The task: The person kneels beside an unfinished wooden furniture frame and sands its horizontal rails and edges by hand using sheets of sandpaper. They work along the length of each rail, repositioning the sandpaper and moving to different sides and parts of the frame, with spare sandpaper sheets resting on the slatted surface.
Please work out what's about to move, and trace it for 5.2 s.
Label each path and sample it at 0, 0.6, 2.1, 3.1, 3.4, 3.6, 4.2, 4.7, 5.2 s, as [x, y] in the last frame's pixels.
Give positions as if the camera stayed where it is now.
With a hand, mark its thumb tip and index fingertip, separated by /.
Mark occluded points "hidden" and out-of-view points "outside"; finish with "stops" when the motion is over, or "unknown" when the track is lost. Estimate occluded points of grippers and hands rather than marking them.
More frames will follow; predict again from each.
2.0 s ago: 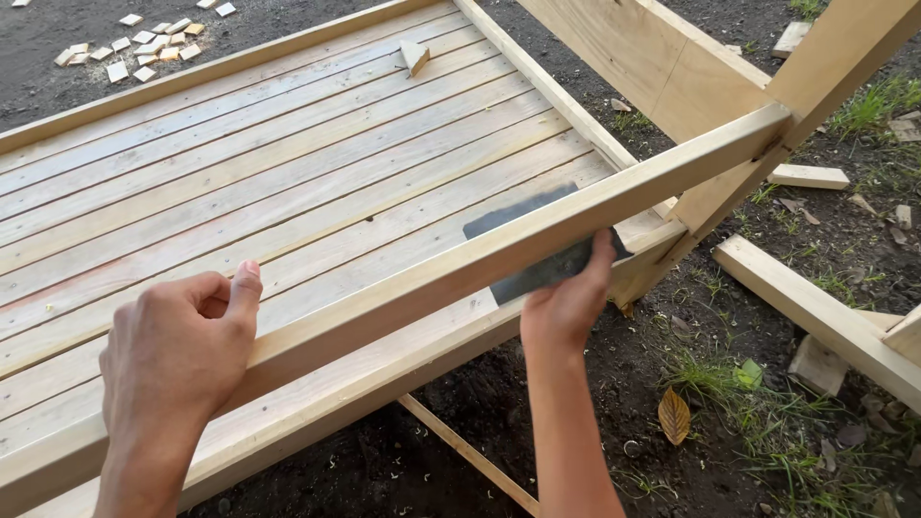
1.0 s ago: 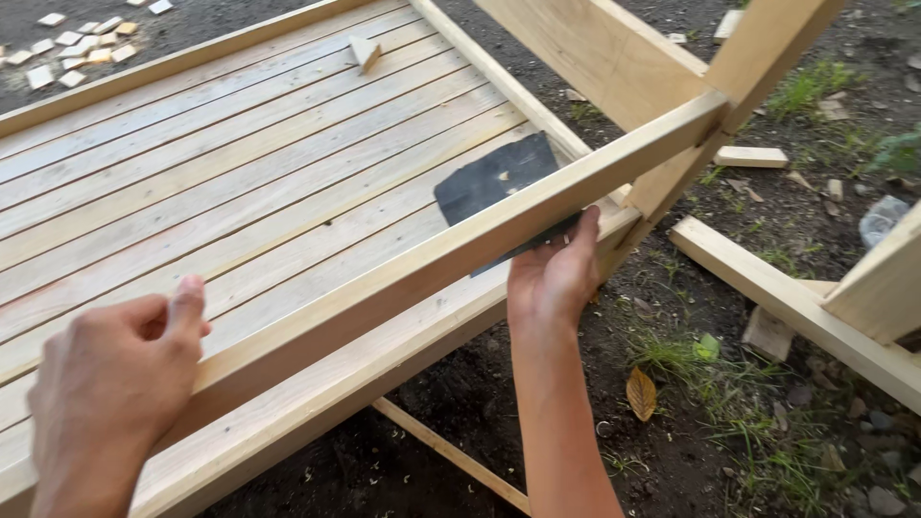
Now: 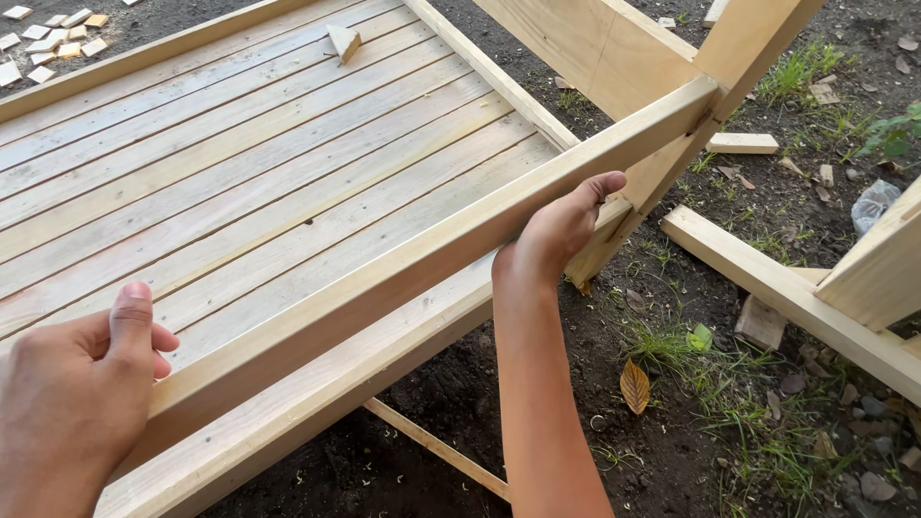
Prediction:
dark gray sandpaper sheet: [514, 178] [526, 165] [599, 185] [586, 131] [590, 169] [620, 119] [566, 153] [554, 172] [521, 220]
left hand: [139, 297]/[160, 355] [147, 283]/[167, 350] [122, 304]/[147, 358] [125, 301]/[147, 356] [120, 307]/[139, 355] [122, 305]/[146, 357] [151, 288]/[171, 353] [158, 281]/[180, 350] [162, 278]/[188, 350]
right hand: [615, 187]/[588, 185] [639, 173]/[603, 142] [695, 140]/[664, 132] [719, 117]/[672, 90] [696, 148]/[662, 128] [691, 140]/[657, 131] [674, 161]/[635, 148] [649, 185]/[610, 162] [619, 193]/[585, 180]

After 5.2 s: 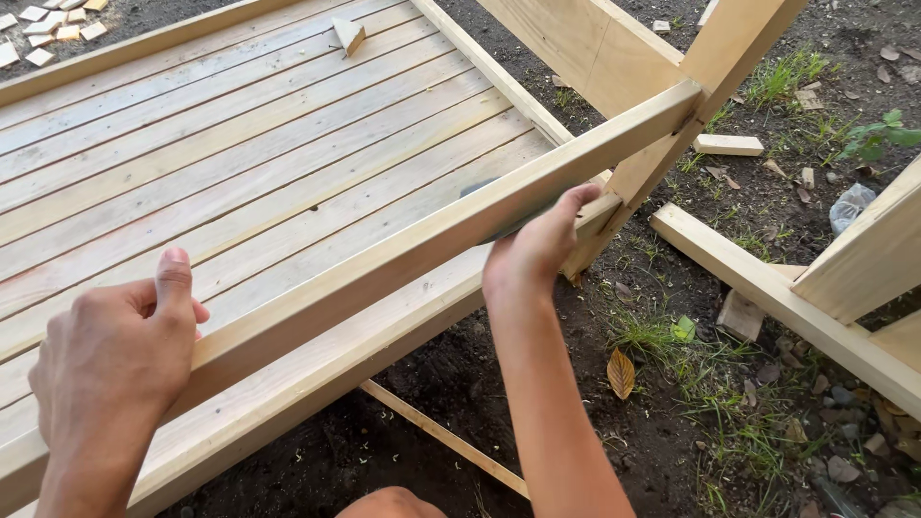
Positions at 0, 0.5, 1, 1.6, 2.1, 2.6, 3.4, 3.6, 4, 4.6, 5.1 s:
dark gray sandpaper sheet: [511, 213] [492, 194] [466, 195] [475, 185] [455, 183] [454, 196] [434, 217] [475, 254] [440, 393] [452, 335] [407, 369]
left hand: [177, 258]/[198, 325] [182, 258]/[207, 323] [184, 248]/[204, 333] [201, 246]/[211, 342] [196, 239]/[206, 334] [189, 235]/[198, 333] [159, 228]/[186, 298] [242, 304]/[238, 338] [378, 366]/[378, 333] [373, 312]/[378, 299] [377, 341]/[391, 328]
right hand: [602, 190]/[572, 177] [590, 189]/[561, 180] [567, 192]/[544, 183] [574, 193]/[541, 171] [552, 207]/[517, 177] [550, 224]/[509, 195] [516, 206]/[491, 183] [546, 226]/[500, 207] [416, 298]/[437, 289] [421, 143]/[485, 183] [419, 157]/[490, 194]

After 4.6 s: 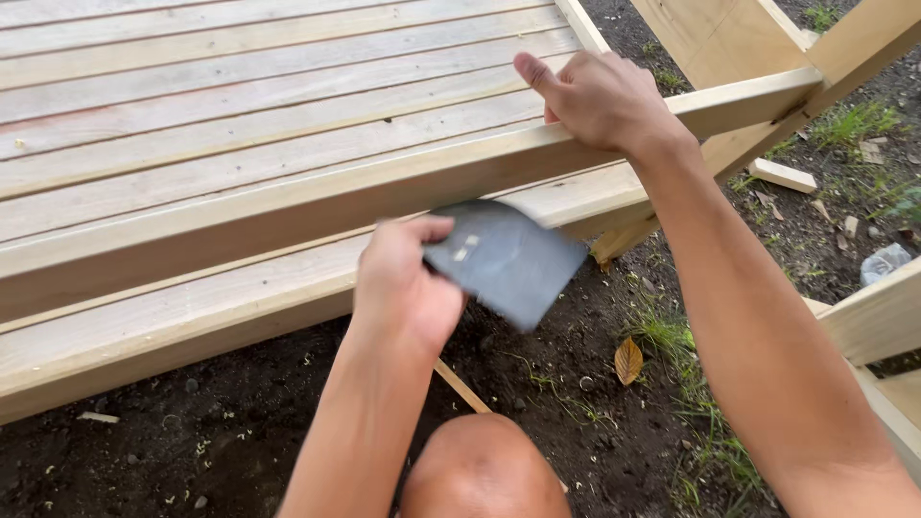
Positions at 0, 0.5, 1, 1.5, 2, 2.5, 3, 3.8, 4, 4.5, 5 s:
dark gray sandpaper sheet: [504, 262] [446, 289] [485, 219] [465, 223] [460, 222] [383, 273] [388, 244] [331, 237] [277, 290] [277, 255] [253, 267]
left hand: [437, 219]/[442, 211] [426, 254]/[439, 248] [472, 209]/[460, 203] [438, 222]/[424, 209] [444, 222]/[427, 208] [380, 271]/[361, 254] [353, 249]/[342, 240] [256, 244]/[253, 220] [216, 286]/[211, 265] [239, 249]/[237, 219] [224, 268]/[216, 243]
right hand: [522, 69]/[564, 132] [517, 83]/[569, 142] [523, 77]/[570, 132] [528, 77]/[569, 138] [535, 75]/[565, 128] [540, 71]/[577, 126] [531, 78]/[573, 116] [207, 161]/[330, 214] [198, 164]/[329, 220] [205, 158]/[320, 219] [216, 158]/[323, 217]

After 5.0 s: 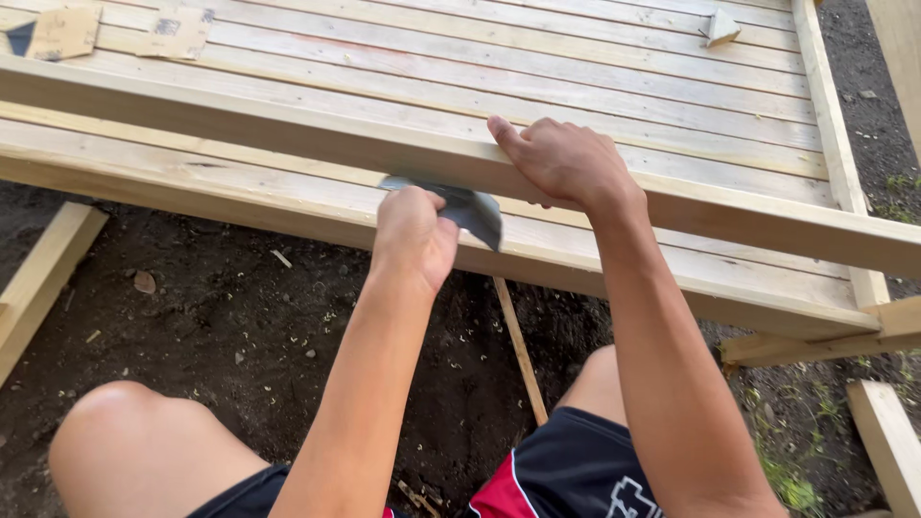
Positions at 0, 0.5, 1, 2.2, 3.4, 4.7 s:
dark gray sandpaper sheet: [455, 204] [448, 195] [421, 187] [362, 181] [315, 163] [285, 154]
left hand: [439, 196]/[441, 176] [427, 179]/[428, 157] [402, 168]/[408, 148] [289, 161]/[335, 125] [230, 146]/[262, 112] [192, 131]/[237, 107]
right hand: [493, 119]/[531, 190] [494, 119]/[524, 177] [436, 106]/[483, 174] [306, 89]/[369, 139] [247, 105]/[324, 142] [170, 108]/[252, 119]

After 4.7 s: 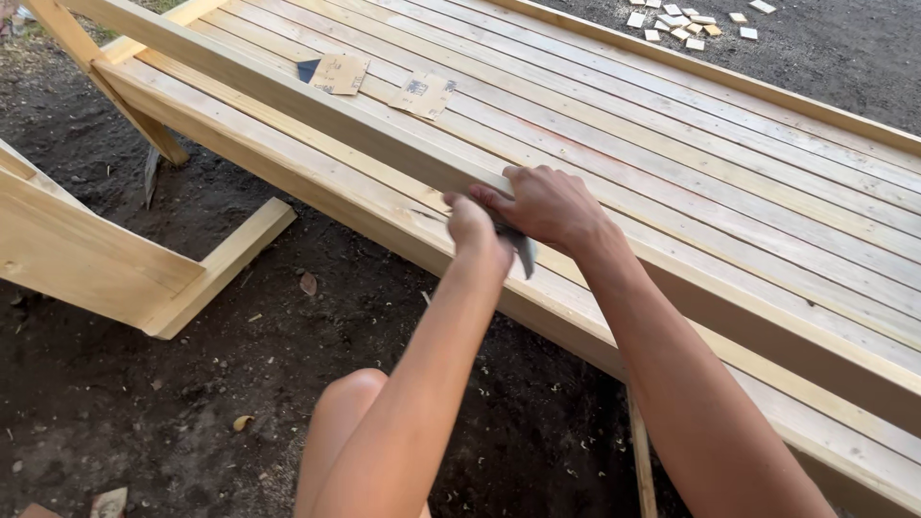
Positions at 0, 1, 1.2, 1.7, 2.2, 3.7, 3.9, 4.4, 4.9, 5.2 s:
dark gray sandpaper sheet: [509, 235] [490, 213] [489, 220] [477, 235] [496, 248] [460, 226] [462, 222] [463, 231] [464, 223] [455, 219]
left hand: [446, 197]/[482, 184] [442, 185]/[473, 176] [441, 180]/[472, 164] [433, 189]/[457, 183] [453, 189]/[478, 181] [414, 191]/[440, 194] [414, 185]/[445, 186] [417, 189]/[449, 189] [419, 183]/[454, 181] [411, 187]/[442, 186]
right hand: [470, 190]/[515, 208] [466, 182]/[490, 141] [467, 187]/[476, 143] [465, 188]/[467, 134] [467, 182]/[475, 126] [468, 187]/[511, 214] [462, 186]/[508, 214] [461, 190]/[513, 222] [435, 183]/[484, 203] [432, 182]/[481, 205]

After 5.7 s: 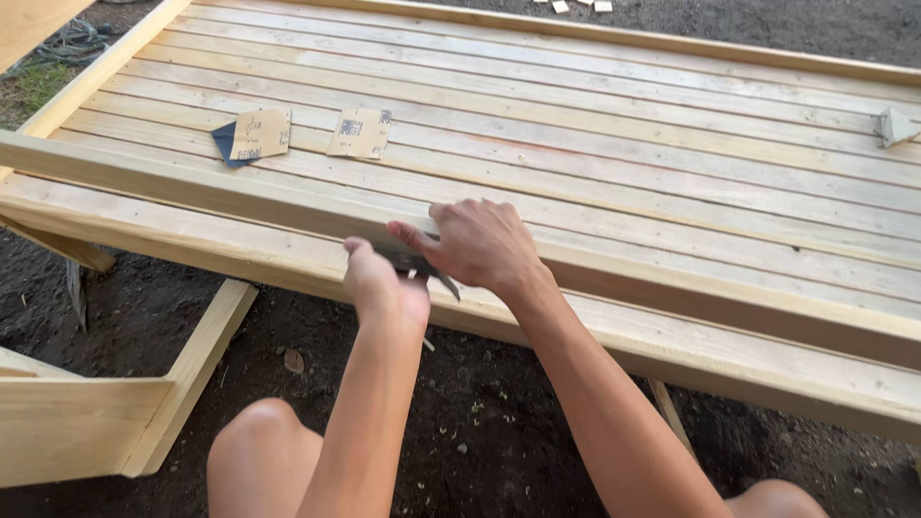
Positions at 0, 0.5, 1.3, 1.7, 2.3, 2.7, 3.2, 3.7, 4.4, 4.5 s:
dark gray sandpaper sheet: [412, 263] [395, 257] [374, 280] [335, 252] [334, 252] [331, 262] [312, 256] [103, 49] [299, 259] [299, 260]
left hand: [347, 240]/[376, 224] [330, 241]/[364, 226] [313, 266]/[354, 256] [301, 258]/[339, 244] [292, 258]/[330, 245] [294, 264]/[344, 251] [277, 255]/[322, 261] [126, 76]/[85, 58] [264, 264]/[307, 244] [262, 264]/[305, 248]
right hand: [385, 230]/[453, 256] [391, 238]/[458, 258] [397, 249]/[445, 245] [313, 222]/[344, 220] [311, 224]/[343, 218] [311, 226]/[350, 225] [302, 233]/[309, 191] [204, 145]/[171, 58] [253, 210]/[251, 156] [278, 226]/[281, 181]

